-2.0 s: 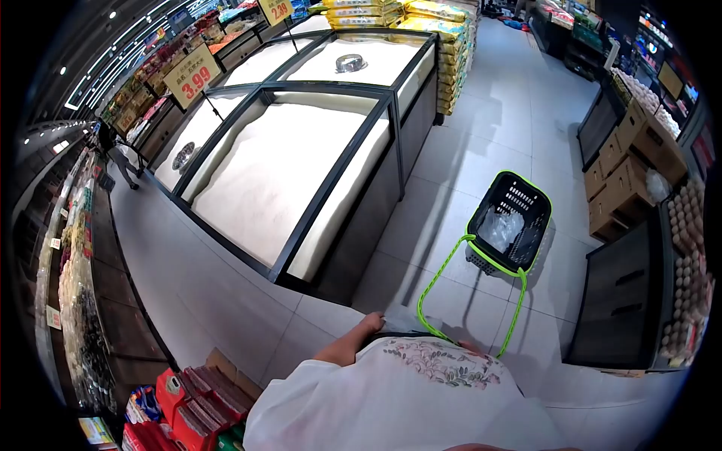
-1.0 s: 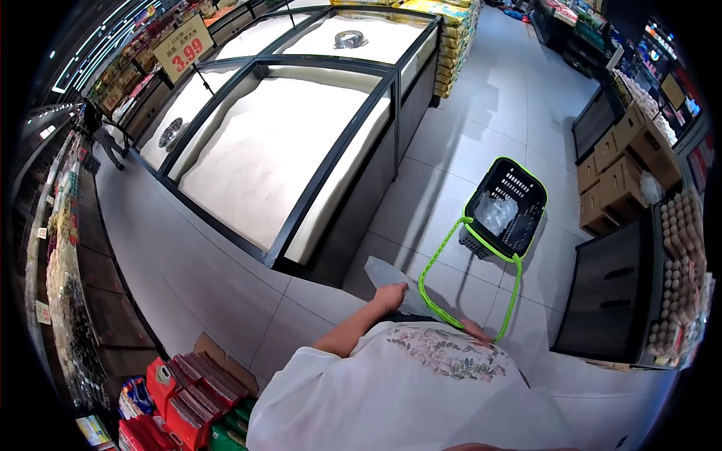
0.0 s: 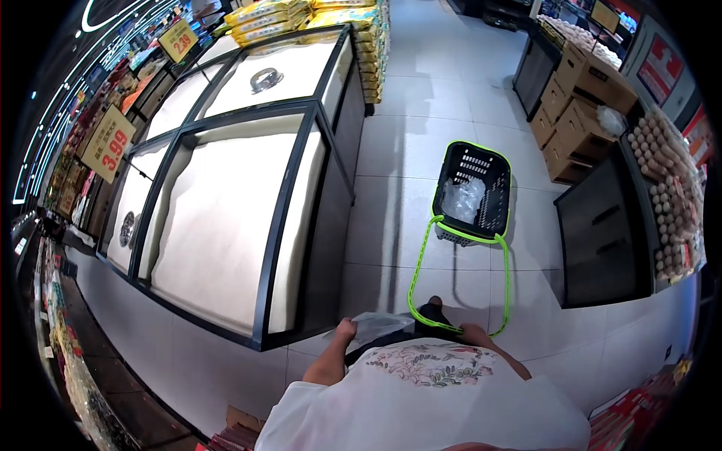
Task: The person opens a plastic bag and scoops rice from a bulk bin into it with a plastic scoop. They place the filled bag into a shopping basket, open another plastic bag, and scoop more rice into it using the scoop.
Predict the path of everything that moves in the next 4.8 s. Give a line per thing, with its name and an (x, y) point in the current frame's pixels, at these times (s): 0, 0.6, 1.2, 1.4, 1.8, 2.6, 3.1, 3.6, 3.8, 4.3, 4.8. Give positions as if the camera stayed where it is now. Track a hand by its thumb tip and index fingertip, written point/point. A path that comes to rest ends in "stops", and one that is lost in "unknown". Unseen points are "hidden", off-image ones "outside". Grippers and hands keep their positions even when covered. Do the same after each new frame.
black shopping basket with green handle: (472, 194) (492, 165) (487, 147) (480, 137) (483, 151) (483, 151) hidden hidden hidden hidden hidden
clear plastic bag with green print: (376, 327) (407, 286) (413, 238) (407, 199) (389, 155) (356, 63) (262, 74) (260, 120) (257, 98) (249, 52) (279, 59)
translucent plastic scoop: hidden hidden hidden hidden (267, 99) (267, 99) (265, 98) (263, 97) (267, 94) (275, 55) (300, 48)
left hand: (356, 321)/(352, 321) (391, 280)/(384, 280) (393, 231)/(388, 233) (380, 189)/(379, 184) (376, 147)/(377, 151) (332, 59)/(336, 63) (230, 84)/(226, 84) (284, 95)/(271, 105) (268, 77)/(254, 86) (243, 38)/(235, 45) (274, 58)/(274, 60)
right hand: (458, 337)/(461, 332) (486, 304)/(487, 299) (491, 286)/(493, 283) (478, 270)/(479, 271) (464, 219)/(466, 224) (378, 59)/(371, 54) (306, 70)/(302, 72) (290, 97)/(278, 94) (292, 88)/(282, 89) (303, 58)/(300, 59) (312, 52)/(313, 51)

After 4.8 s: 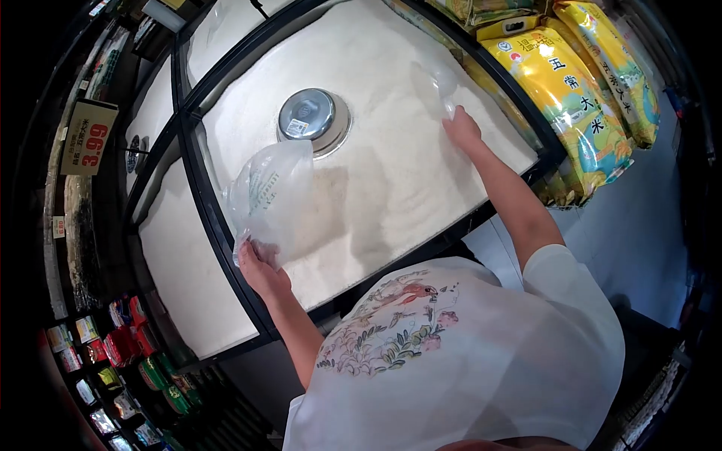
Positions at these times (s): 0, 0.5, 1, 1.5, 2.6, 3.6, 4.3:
clear plastic bag with green print: (280, 203) (297, 211) (289, 202) (288, 199) (303, 197) (302, 200) (298, 205)
translucent plastic scoop: (437, 88) (416, 109) (399, 128) (346, 195) (439, 75) (417, 148) (352, 190)
left hand: (241, 241)/(249, 230) (248, 250)/(254, 238) (244, 225)/(254, 214) (293, 194)/(300, 180) (249, 205)/(259, 195) (248, 218)/(256, 207) (264, 211)/(274, 196)
right hand: (447, 123)/(455, 117) (427, 144)/(431, 146) (440, 160)/(439, 161) (405, 209)/(398, 211) (473, 119)/(474, 105) (469, 170)/(469, 167) (410, 203)/(407, 202)

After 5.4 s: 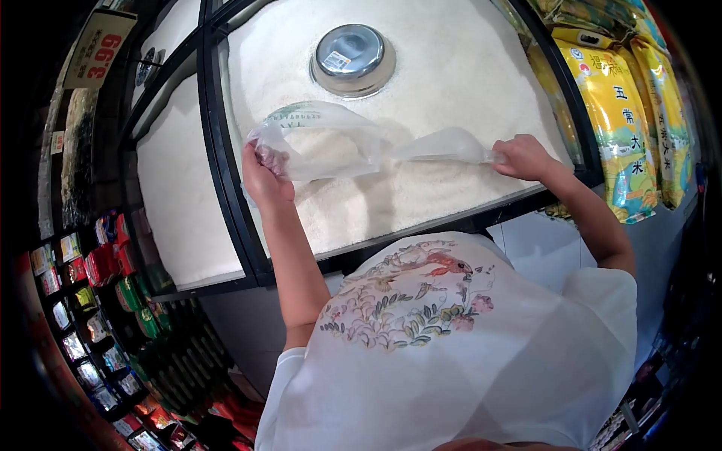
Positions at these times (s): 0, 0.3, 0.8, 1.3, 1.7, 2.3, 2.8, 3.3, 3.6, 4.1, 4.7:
clear plastic bag with green print: (316, 142) (303, 148) (311, 149) (314, 149) (310, 148) (317, 150) (317, 151) (327, 150) (327, 151) (329, 150) (322, 151)
translucent plastic scoop: (446, 147) (415, 174) (394, 193) (396, 206) (393, 183) (330, 156) (426, 116) (455, 122) (453, 140) (453, 185) (428, 177)
left hand: (250, 147)/(262, 134) (243, 152)/(255, 138) (248, 155)/(260, 144) (251, 157)/(262, 146) (255, 157)/(267, 146) (271, 159)/(286, 157) (265, 160)/(278, 152) (268, 158)/(284, 156) stops
right hand: (498, 167)/(501, 154) (468, 186)/(472, 172) (452, 195)/(452, 182) (461, 210)/(459, 203) (470, 200)/(468, 196) (381, 180)/(374, 169) (489, 130)/(485, 117) (511, 145)/(513, 136) (513, 159)/(514, 149) (512, 190)/(513, 181) (501, 192)/(507, 190)

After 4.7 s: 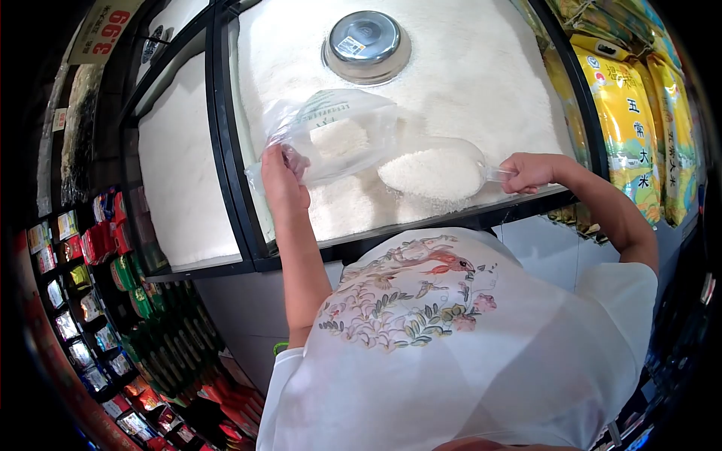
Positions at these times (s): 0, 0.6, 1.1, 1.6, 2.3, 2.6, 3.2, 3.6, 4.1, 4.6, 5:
translucent plastic scoop: (438, 170) (352, 139) (399, 115) (445, 115) (431, 169) (429, 185) (416, 167) (360, 135) (401, 127) (483, 91) (483, 91)
left hand: (274, 143)/(289, 142) (290, 143)/(301, 127) (278, 141)/(292, 137) (257, 145)/(267, 130) (253, 151)/(264, 139) (263, 147)/(274, 142) (266, 148)/(278, 140) (284, 141)/(300, 129) (278, 145)/(291, 133) (285, 147)/(295, 131) (281, 158)/(289, 143)
right hand: (510, 192)/(516, 191) (408, 166)/(409, 161) (474, 134)/(468, 120) (501, 146)/(508, 138) (495, 185)/(497, 175) (491, 195)/(491, 185) (490, 191)/(496, 191) (423, 167)/(427, 162) (484, 134)/(477, 119) (464, 119)/(469, 92) (371, 132)/(377, 118)

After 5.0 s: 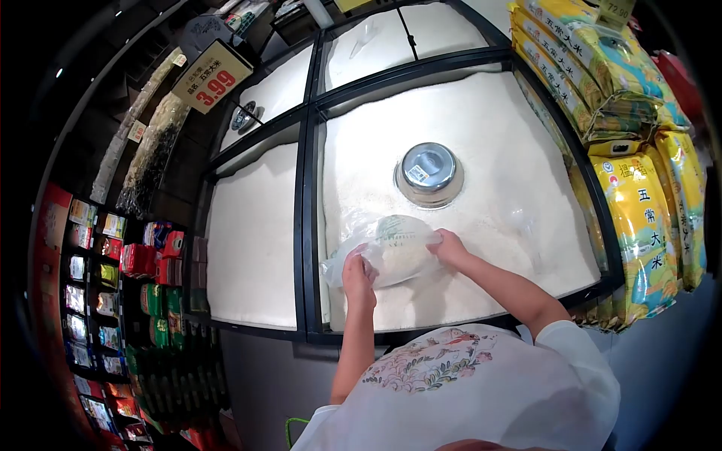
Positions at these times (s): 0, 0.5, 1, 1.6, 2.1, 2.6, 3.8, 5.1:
clear plastic bag with green print: (389, 250) (406, 250) (405, 254) (377, 247) (350, 241) (356, 234) (360, 256) (339, 308)
left hand: (359, 255)/(367, 245) (370, 252)/(378, 243) (375, 256)/(377, 248) (317, 248)/(323, 237) (268, 228)/(277, 215) (278, 223)/(287, 212) (287, 216)/(292, 207) (394, 315)/(330, 273)
right hand: (427, 247)/(433, 236) (448, 241)/(452, 242) (444, 238)/(446, 238) (426, 218)/(422, 216) (420, 208)/(414, 200) (424, 255)/(426, 204) (394, 296)/(388, 247) (325, 304)/(343, 299)

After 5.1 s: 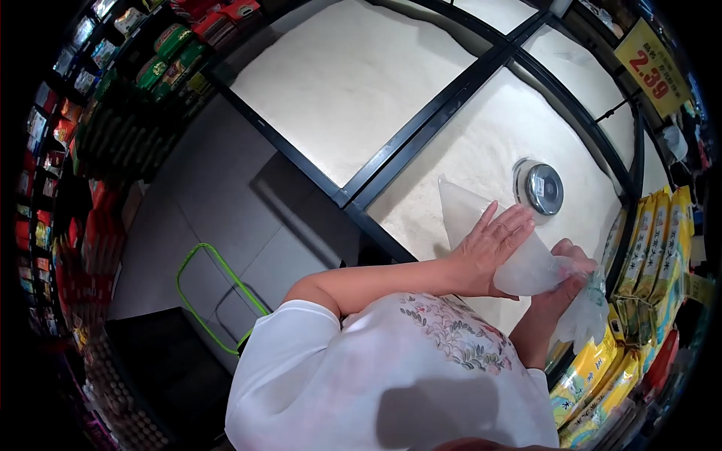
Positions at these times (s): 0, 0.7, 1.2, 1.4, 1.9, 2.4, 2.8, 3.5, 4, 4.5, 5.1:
clear plastic bag with green print: (519, 254) (432, 335) (269, 375) (245, 378) (256, 392) (262, 389) (262, 382) (274, 367) (279, 361) (291, 349) (291, 349)
crumpled clear plastic bag: hidden (305, 358) (305, 358) (305, 358) (305, 358) (305, 358) (305, 358) (304, 355) (310, 349) (311, 342) (302, 358)
left hand: (517, 288)/(533, 219) (441, 351)/(442, 343) (287, 379)/(277, 374) (258, 378)/(248, 373) (245, 398)/(240, 399) (274, 403)/(270, 409) (301, 388)/(299, 390) (299, 373)/(297, 375) (301, 356)/(301, 355) (299, 348)/(298, 346) (311, 374)/(312, 375)
right hand: (584, 272)/(570, 269) (463, 403)/(468, 389) (226, 401)/(245, 403) (196, 388)/(215, 393) (230, 407)/(237, 404) (237, 398)/(245, 398) (237, 391)/(243, 389) (253, 374)/(258, 372) (261, 365)/(268, 362) (293, 342)/(284, 339) (279, 360)/(281, 358)

